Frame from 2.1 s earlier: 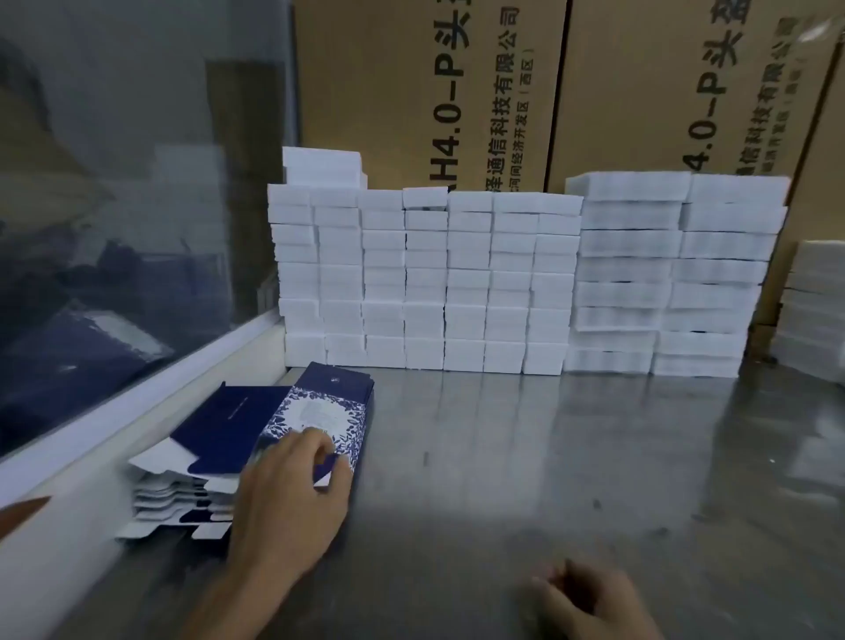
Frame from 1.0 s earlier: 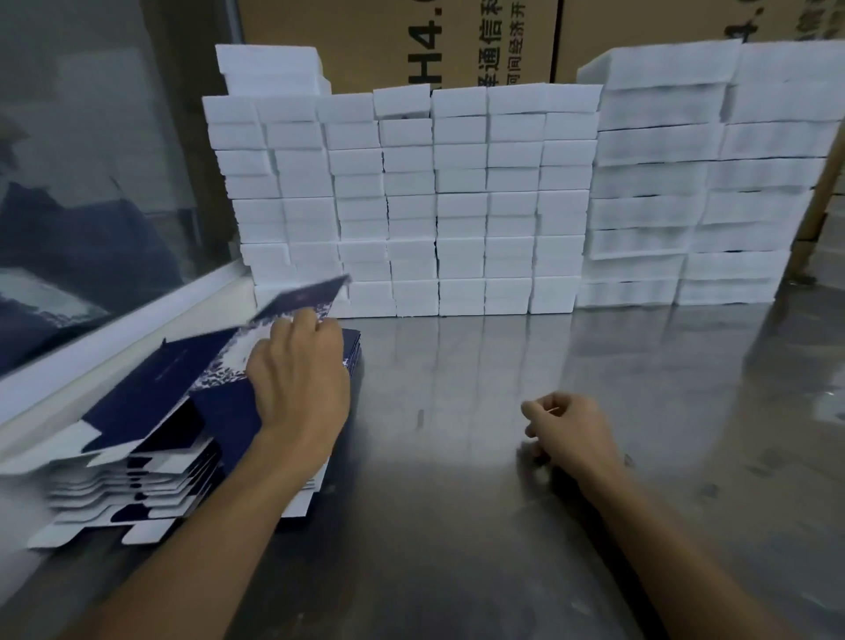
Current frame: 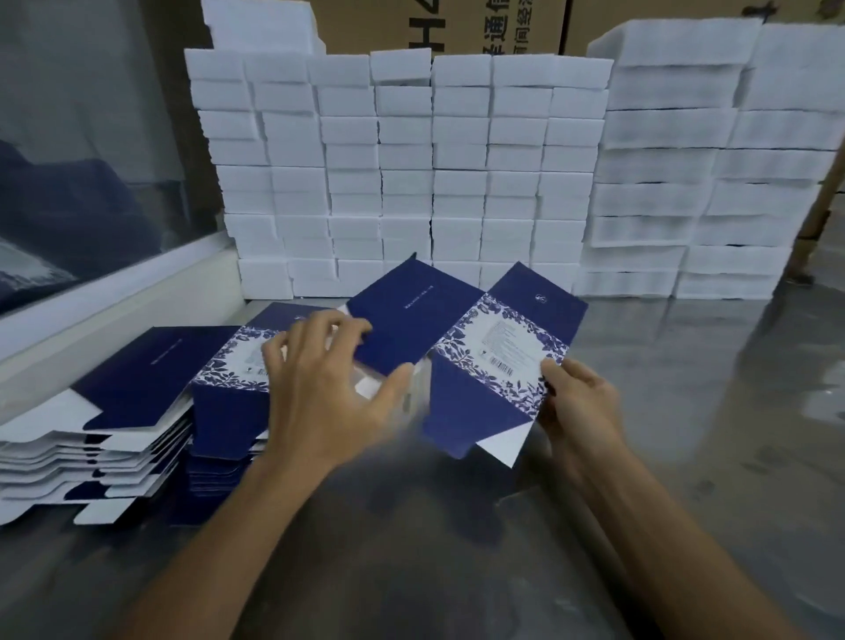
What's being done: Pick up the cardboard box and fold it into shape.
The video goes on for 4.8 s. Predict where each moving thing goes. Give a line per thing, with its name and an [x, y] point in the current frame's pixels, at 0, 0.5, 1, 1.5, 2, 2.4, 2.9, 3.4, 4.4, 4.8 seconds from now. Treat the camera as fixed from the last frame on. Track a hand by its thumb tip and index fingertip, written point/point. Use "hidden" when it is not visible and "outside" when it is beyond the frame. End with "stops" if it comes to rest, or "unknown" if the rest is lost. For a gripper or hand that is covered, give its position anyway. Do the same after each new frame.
navy floral cardboard box: [446, 346] [452, 361] [414, 350] [382, 354] [432, 333] [432, 330] [453, 342] [412, 326] [426, 337] [432, 344]
left hand: [396, 360]/[369, 335] [365, 364]/[361, 340] [377, 350]/[383, 341] [349, 347]/[363, 330] [353, 351]/[368, 342] [365, 351]/[367, 361] [384, 350]/[379, 365] [398, 369]/[405, 381] [406, 383]/[415, 406] [405, 385]/[376, 348]
right hand: [538, 363]/[526, 358] [557, 340]/[541, 323] [455, 376]/[469, 318] [461, 427]/[414, 390] [496, 347]/[508, 333] [531, 369]/[497, 331] [476, 361]/[495, 330] [451, 373]/[464, 416] [501, 348]/[486, 398] [505, 361]/[500, 398]

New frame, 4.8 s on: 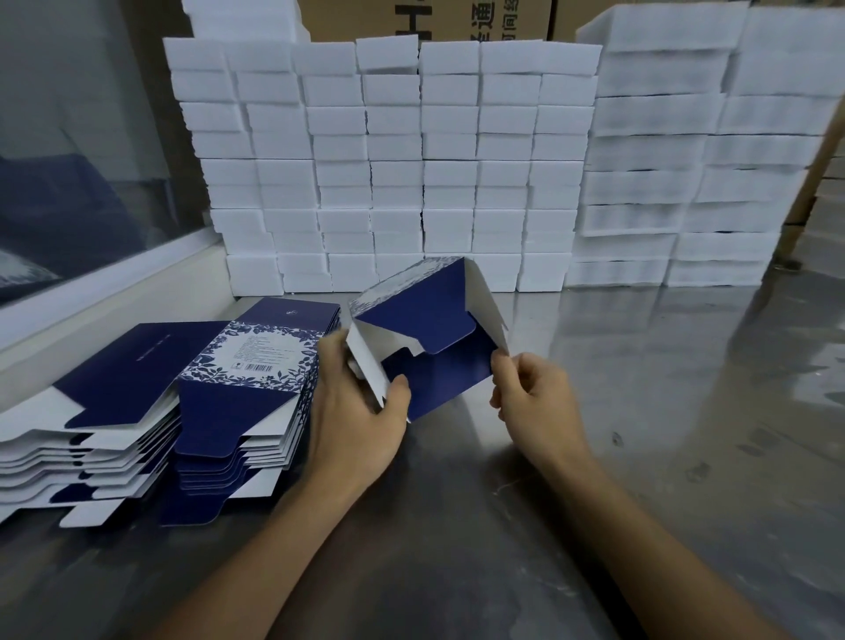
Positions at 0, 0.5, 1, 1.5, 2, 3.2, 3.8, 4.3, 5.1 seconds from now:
navy floral cardboard box: [425, 335] [413, 327] [435, 346] [433, 355] [424, 355] [438, 369] [449, 367] [454, 364] [430, 360]
left hand: [399, 377]/[368, 340] [383, 360]/[360, 319] [378, 341]/[385, 330] [403, 357]/[405, 337] [400, 344]/[391, 335] [381, 348]/[369, 380] [408, 379]/[388, 408] [417, 405]/[395, 422] [393, 352]/[389, 329]
right hand: [499, 351]/[495, 388] [473, 361]/[489, 352] [461, 353]/[477, 320] [489, 344]/[490, 362] [468, 376]/[477, 389] [490, 331]/[487, 351] [501, 325]/[497, 340] [509, 324]/[503, 341] [477, 348]/[470, 337]

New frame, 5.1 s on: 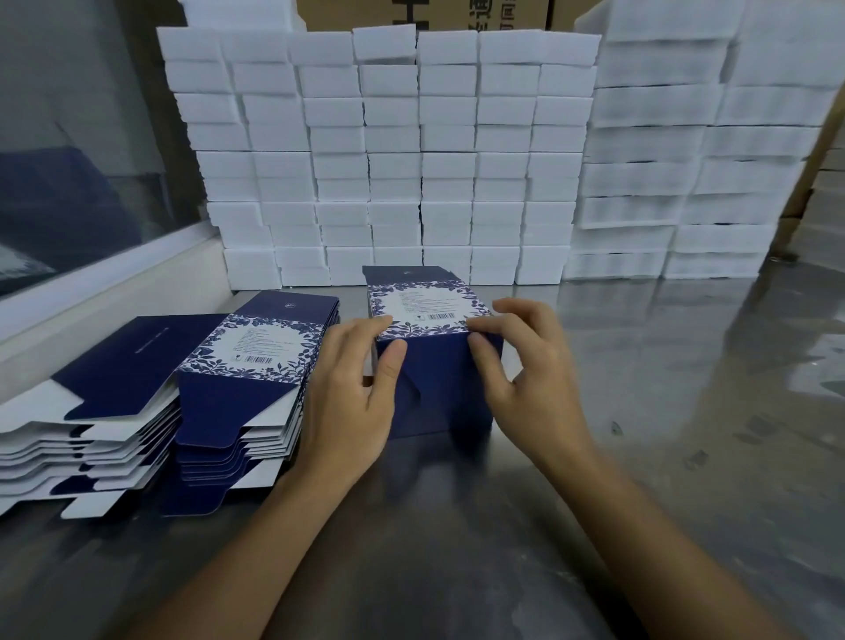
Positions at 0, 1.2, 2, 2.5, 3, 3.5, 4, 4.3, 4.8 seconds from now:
navy floral cardboard box: [430, 351] [432, 350] [430, 354] [432, 309] [440, 337] [434, 323] [452, 337] [443, 333] [428, 328]
left hand: [393, 343]/[389, 320] [393, 344]/[389, 325] [412, 377]/[372, 325] [376, 346]/[386, 352] [427, 366]/[393, 341] [443, 405]/[379, 363] [444, 422]/[390, 359] [440, 414]/[384, 360] [432, 409]/[374, 346]
right hand: [477, 338]/[470, 327] [482, 335]/[477, 331] [451, 373]/[487, 324] [496, 355]/[499, 330] [471, 335]/[455, 329] [510, 321]/[514, 333] [526, 342]/[531, 371] [493, 339]/[501, 396] [466, 356]/[475, 413]

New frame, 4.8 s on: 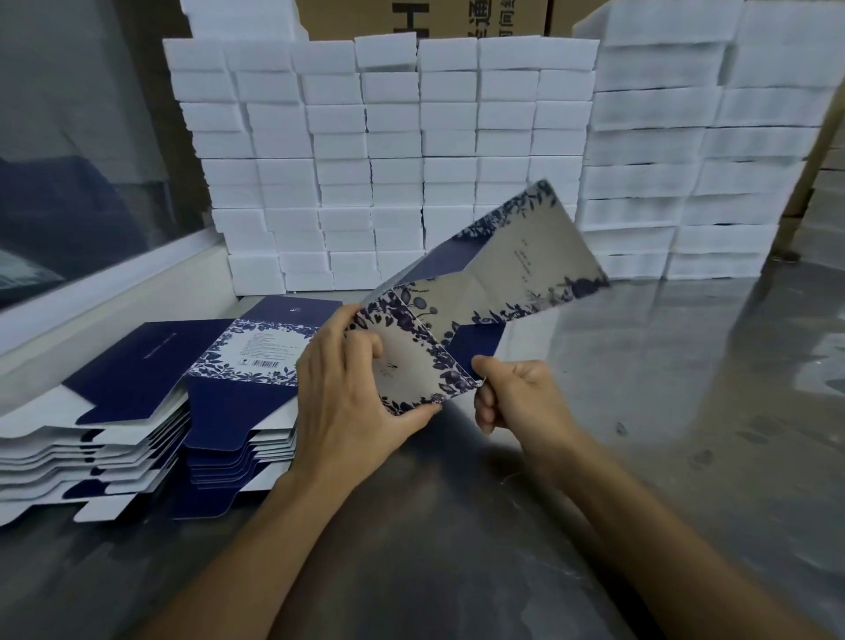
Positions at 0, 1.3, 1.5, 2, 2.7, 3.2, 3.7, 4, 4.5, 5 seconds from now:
navy floral cardboard box: [433, 330] [432, 346] [432, 347] [444, 343] [458, 369] [443, 364] [440, 354] [455, 338] [426, 309] [419, 315]
left hand: [438, 411]/[380, 349] [362, 325]/[370, 358] [357, 340]/[350, 384] [396, 348]/[392, 390] [347, 322]/[382, 333] [380, 321]/[374, 314] [370, 315]/[385, 341] [399, 325]/[412, 329] [405, 364]/[382, 349] [432, 372]/[376, 341]
right hand: [470, 357]/[480, 414] [510, 306]/[478, 305] [503, 309]/[479, 299] [510, 302]/[493, 289] [540, 295]/[501, 329] [515, 316]/[466, 336] [505, 306]/[454, 313] [517, 314]/[476, 320] [497, 306]/[503, 336] [451, 347]/[443, 404]

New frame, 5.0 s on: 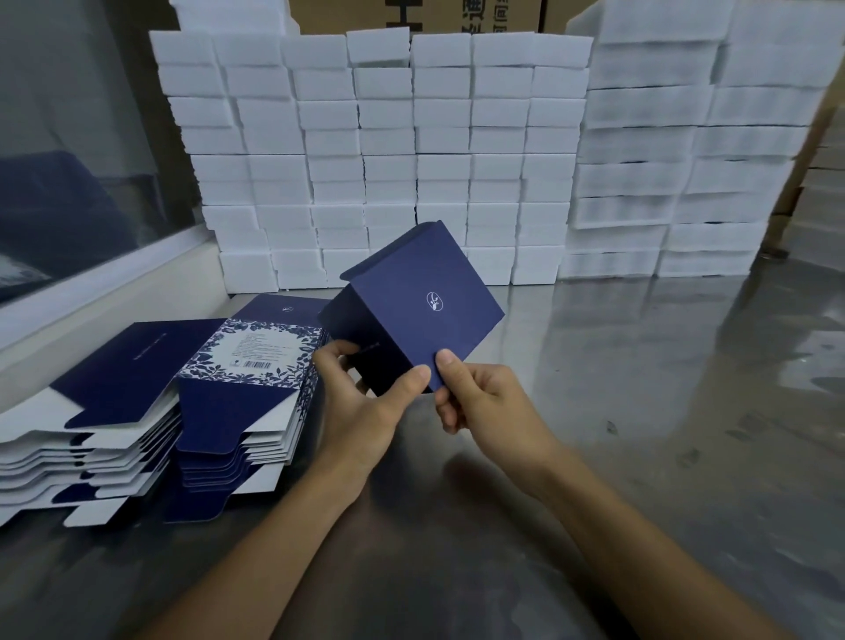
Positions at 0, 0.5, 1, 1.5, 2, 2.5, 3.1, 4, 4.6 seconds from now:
navy floral cardboard box: [412, 317] [430, 322] [442, 345] [417, 345] [431, 365] [430, 379] [454, 363] [442, 360] [407, 314]
left hand: [425, 374]/[369, 343] [415, 367]/[384, 345] [384, 341]/[399, 350] [346, 323]/[343, 321] [359, 328]/[347, 294] [374, 332]/[344, 275] [406, 343]/[415, 325] [395, 335]/[399, 323] [329, 367]/[288, 320]
right hand: [443, 349]/[436, 406] [478, 322]/[477, 390] [534, 310]/[527, 314] [468, 343]/[508, 301] [423, 391]/[502, 296] [436, 362]/[510, 257] [440, 342]/[426, 330] [479, 330]/[476, 321] [409, 338]/[402, 276]

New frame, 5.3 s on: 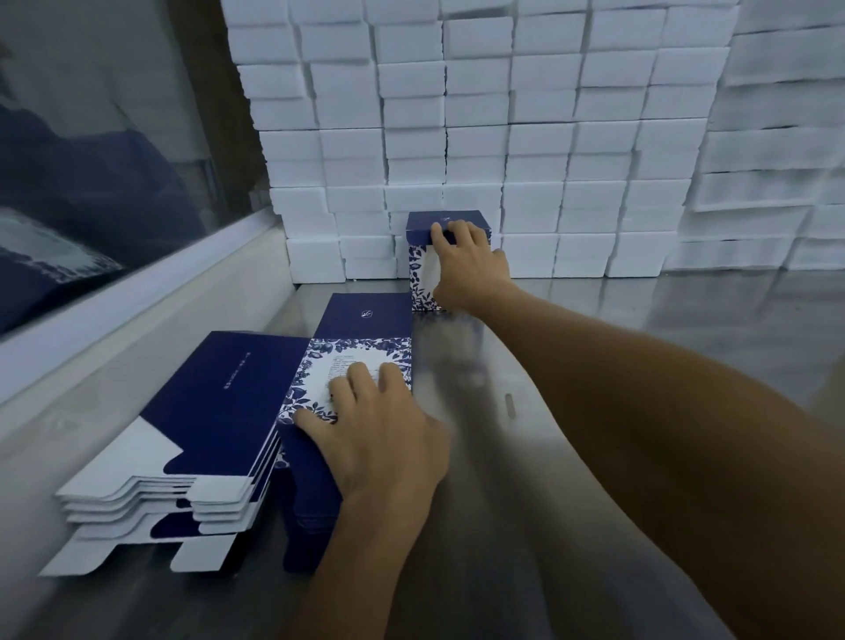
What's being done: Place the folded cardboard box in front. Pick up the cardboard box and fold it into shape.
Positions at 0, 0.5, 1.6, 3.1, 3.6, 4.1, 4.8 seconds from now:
navy floral cardboard box: [284, 412] [284, 412] [301, 438] [632, 402] [674, 402] [768, 385] [696, 379]
left hand: [408, 400]/[394, 380] [411, 383]/[388, 377] [386, 404]/[390, 375] [468, 374]/[447, 326] [476, 370]/[472, 334] [616, 395]/[554, 326] [509, 359]/[484, 261]
right hand: [444, 285]/[440, 221] [420, 323]/[440, 281] [632, 376]/[620, 377] [679, 368]/[664, 365] [708, 352]/[673, 351] [714, 308]/[645, 318] [595, 386]/[642, 293]

